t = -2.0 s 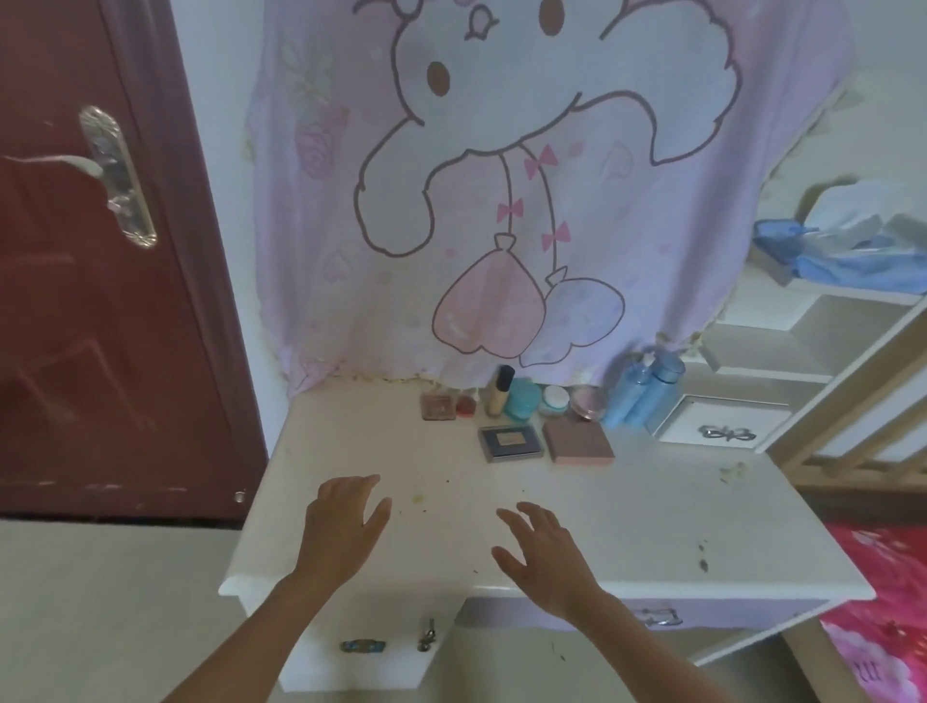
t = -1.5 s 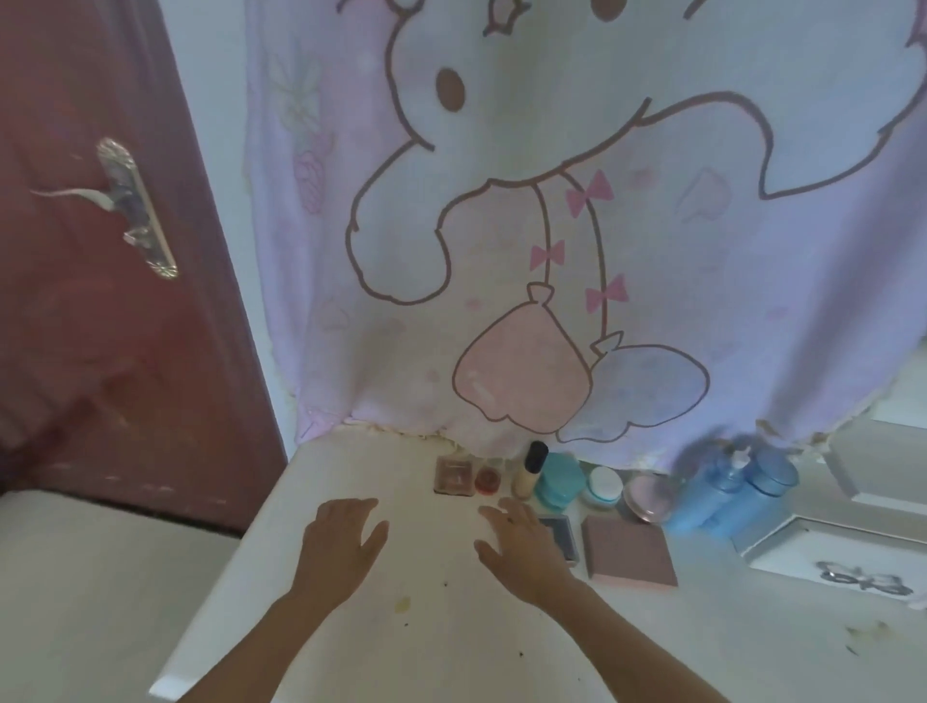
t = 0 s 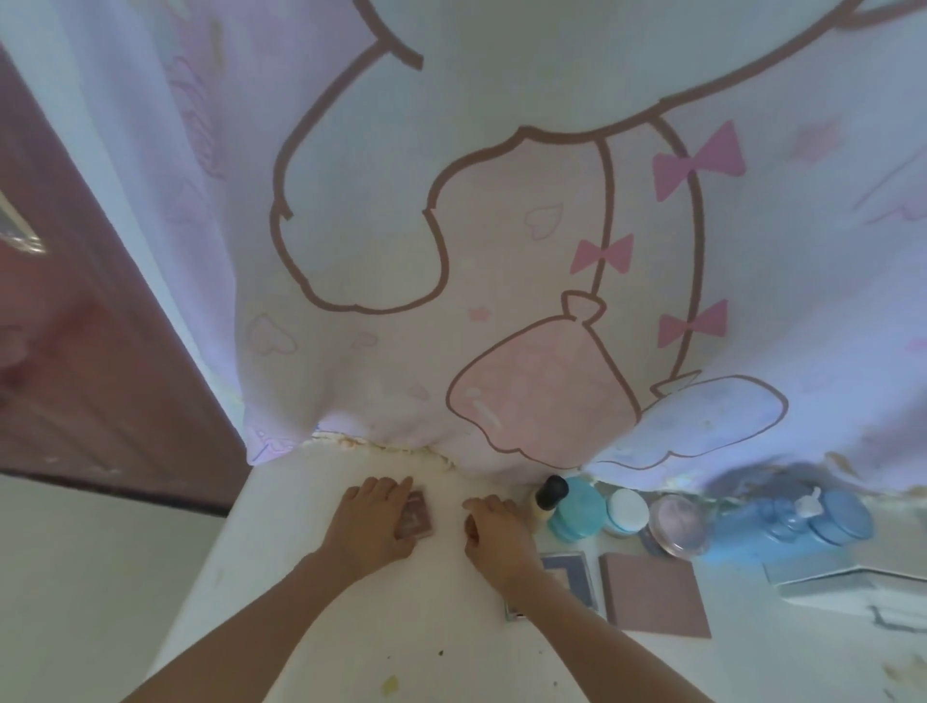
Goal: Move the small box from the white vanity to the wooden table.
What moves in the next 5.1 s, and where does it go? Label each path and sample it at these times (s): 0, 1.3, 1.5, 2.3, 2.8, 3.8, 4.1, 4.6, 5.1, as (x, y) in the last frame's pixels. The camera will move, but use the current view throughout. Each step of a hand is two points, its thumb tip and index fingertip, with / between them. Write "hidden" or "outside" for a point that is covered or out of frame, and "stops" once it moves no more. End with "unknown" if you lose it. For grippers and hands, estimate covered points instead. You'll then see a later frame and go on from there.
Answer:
small clear pink square box: (413, 515) outside hidden hidden hidden hidden hidden hidden hidden
small round red pot: (474, 528) outside outside hidden hidden hidden hidden hidden hidden
left hand: (409, 585)/(405, 515) outside unknown
right hand: (475, 518)/(462, 494) outside outside unknown

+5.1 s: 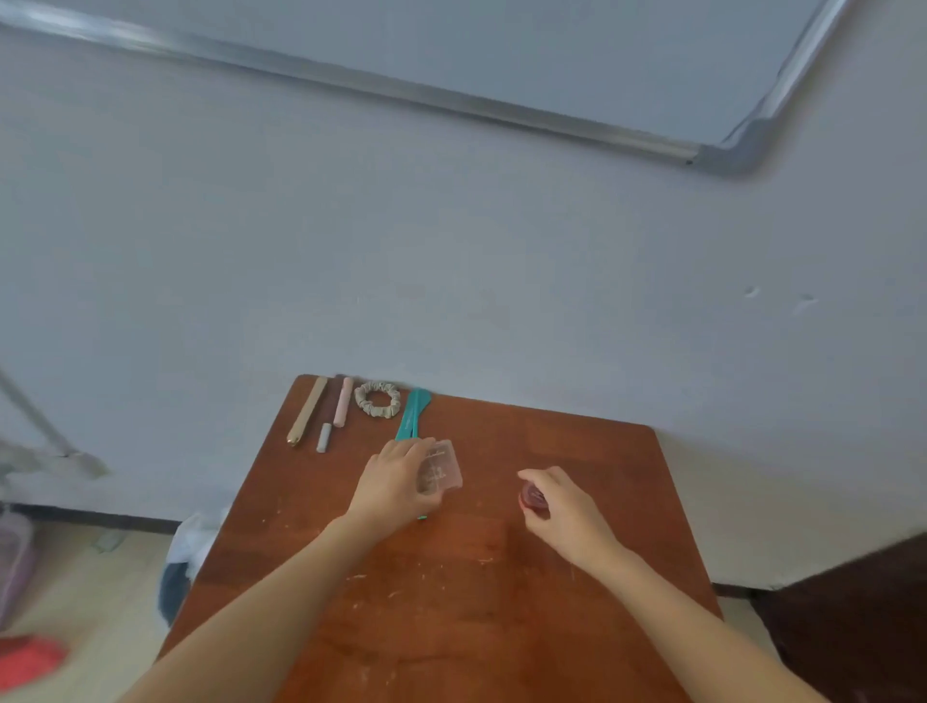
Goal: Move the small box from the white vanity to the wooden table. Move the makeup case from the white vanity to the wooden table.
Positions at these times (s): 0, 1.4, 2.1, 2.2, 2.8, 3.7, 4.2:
small clear pink square box: (439, 467) (454, 411) (451, 411) (451, 411) (451, 411) hidden hidden
small round red pot: (533, 497) (478, 407) (482, 408) (482, 408) (482, 408) hidden hidden
left hand: (443, 482)/(438, 430) (446, 438)/(450, 418) (440, 425)/(437, 396) (446, 426)/(440, 398) (496, 506)/(523, 480) unknown
right hand: (522, 505)/(513, 467) (478, 420)/(474, 400) (516, 439)/(512, 411) (521, 443)/(517, 414) (583, 623)/(624, 582) unknown

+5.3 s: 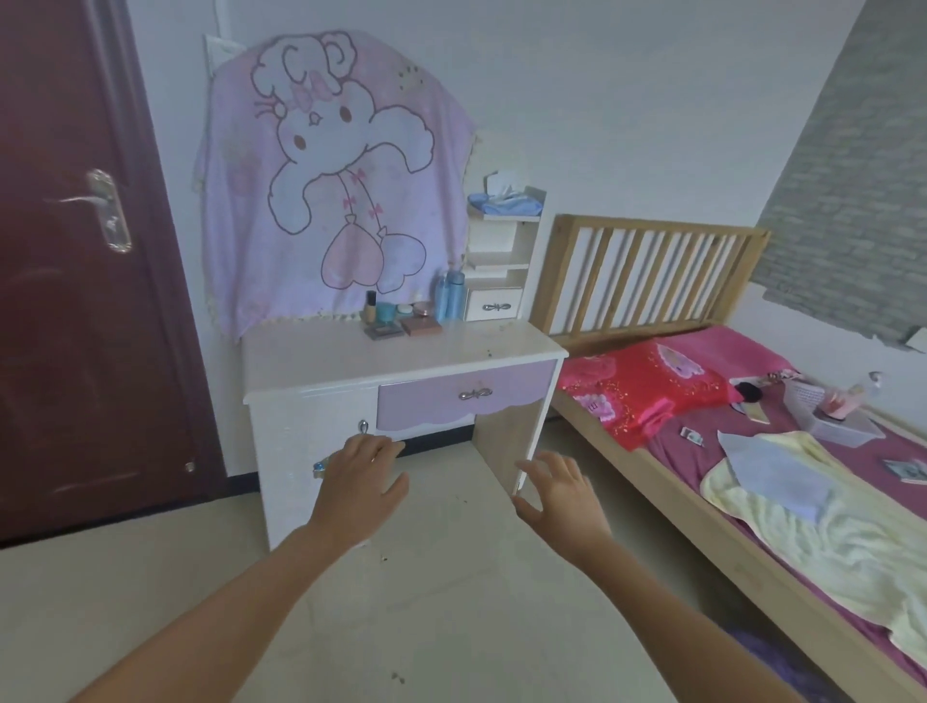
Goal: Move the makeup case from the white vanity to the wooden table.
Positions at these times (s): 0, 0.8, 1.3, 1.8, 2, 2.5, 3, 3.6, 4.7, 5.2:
black makeup case with label: (384, 329) (384, 329) (384, 329) (384, 329) (384, 329) (387, 328) (386, 332) (368, 323) (452, 539) outside
dusty pink makeup case: (422, 326) (422, 326) (422, 326) (422, 326) (422, 326) (417, 326) (413, 330) (403, 320) (400, 476) (313, 603)
left hand: (400, 474)/(395, 461) (384, 347)/(370, 350) (399, 325)/(389, 330) (398, 327)/(388, 334) (390, 326)/(381, 329) (391, 336)/(384, 330) (392, 346)/(385, 331) (379, 329)/(362, 323) (476, 521)/(431, 580) outside
right hand: (511, 487)/(514, 448) (456, 354)/(453, 339) (450, 322)/(446, 318) (442, 324)/(436, 318) (432, 320)/(426, 313) (421, 332)/(410, 321) (419, 336)/(404, 322) (412, 327)/(390, 311) (419, 478)/(371, 487) (343, 604)/(255, 642)

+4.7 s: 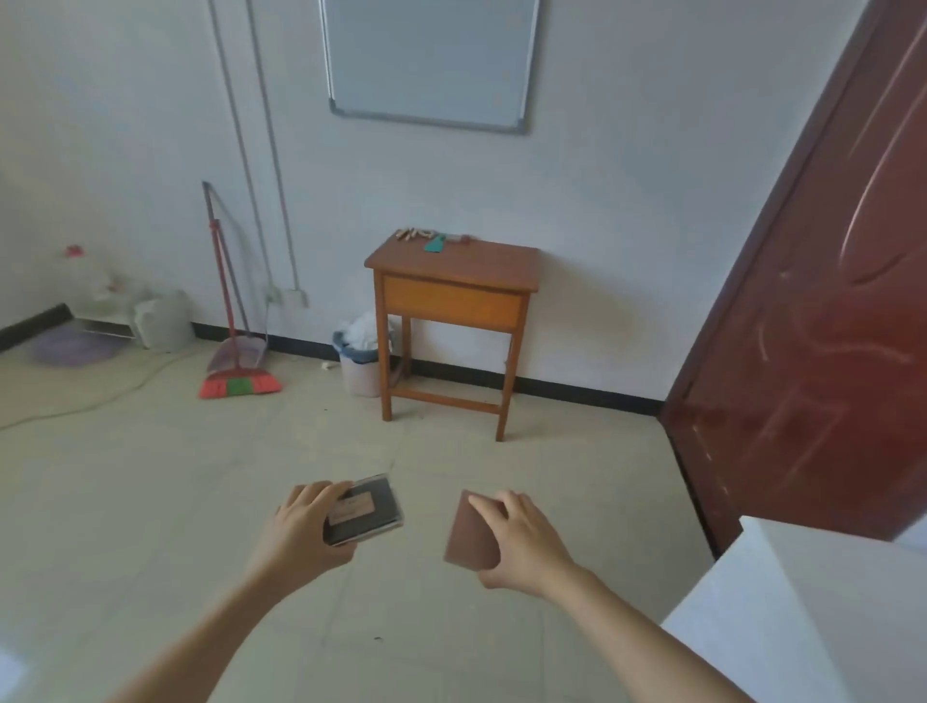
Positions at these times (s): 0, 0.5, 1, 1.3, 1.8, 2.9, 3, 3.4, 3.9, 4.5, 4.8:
black makeup case with label: (361, 510) (298, 417) (332, 326) (326, 295) (361, 264) (442, 241) (444, 240) (459, 244) (481, 241) stops
dusty pink makeup case: (477, 532) (394, 417) (399, 323) (389, 296) (410, 272) (479, 247) (477, 244) (485, 248) (505, 241) stops
left hand: (355, 541)/(349, 484) (289, 436)/(291, 398) (329, 334)/(325, 320) (326, 305)/(320, 285) (358, 272)/(360, 257) (441, 245)/(444, 232) (443, 243)/(445, 231) (457, 247)/(462, 238) (478, 243)/(484, 236) stops
right hand: (474, 569)/(470, 489) (388, 443)/(390, 386) (396, 341)/(394, 305) (385, 312)/(384, 282) (405, 283)/(410, 258) (475, 255)/(478, 238) (474, 252)/(477, 235) (480, 255)/(484, 240) (501, 247)/(500, 234) stops

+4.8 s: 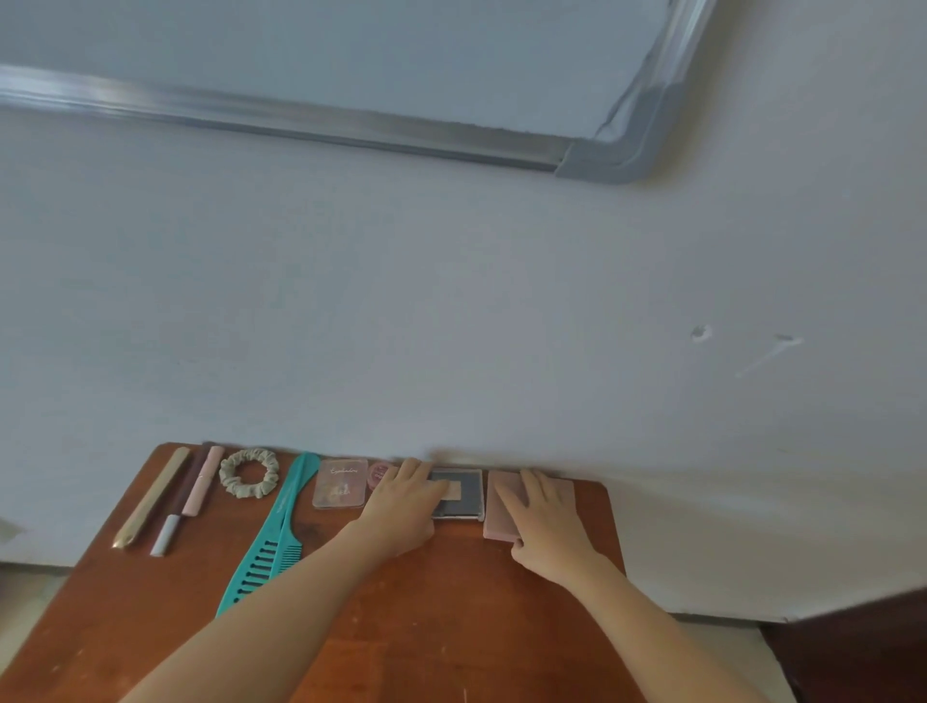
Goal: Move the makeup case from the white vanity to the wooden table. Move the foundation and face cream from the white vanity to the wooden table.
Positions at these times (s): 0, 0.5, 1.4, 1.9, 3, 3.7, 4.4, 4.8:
left hand: (425, 507)/(441, 478) (417, 547)/(435, 495) outside unknown
right hand: (514, 531)/(494, 470) (526, 553)/(517, 499) outside unknown

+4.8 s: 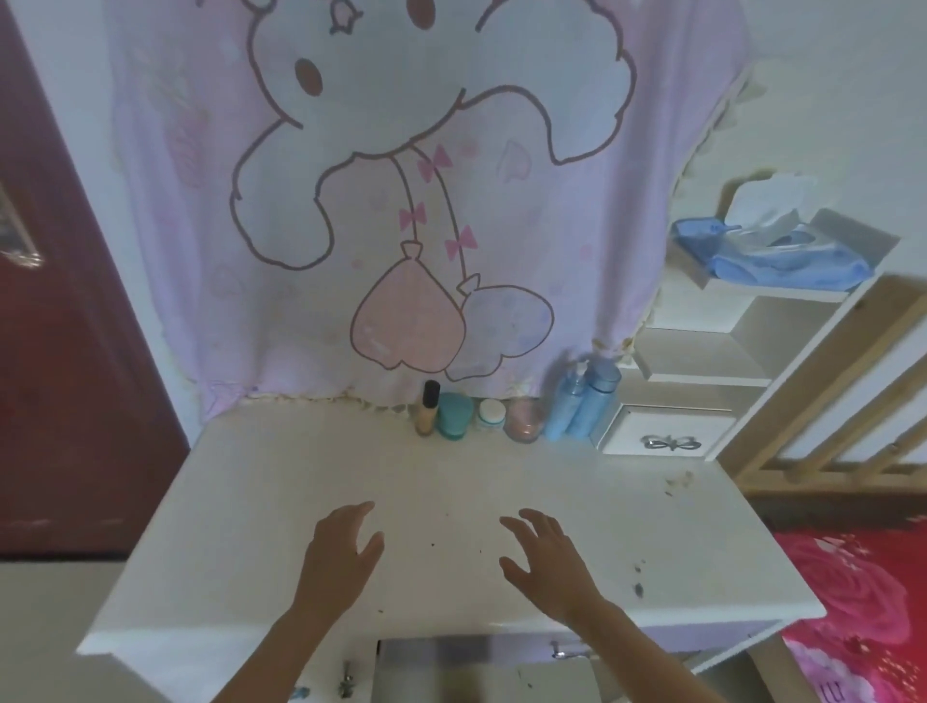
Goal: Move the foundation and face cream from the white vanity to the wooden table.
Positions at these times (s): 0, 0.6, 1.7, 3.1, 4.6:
foundation bottle with black cap: (427, 407) (427, 407) (418, 410) outside hidden
teal face cream jar: (455, 415) (455, 415) (453, 423) outside hidden
left hand: (382, 529)/(370, 501) (401, 454)/(388, 437) (435, 417)/(419, 417) outside unknown
right hand: (494, 553)/(497, 511) (470, 445)/(471, 418) (446, 435)/(443, 397) outside unknown

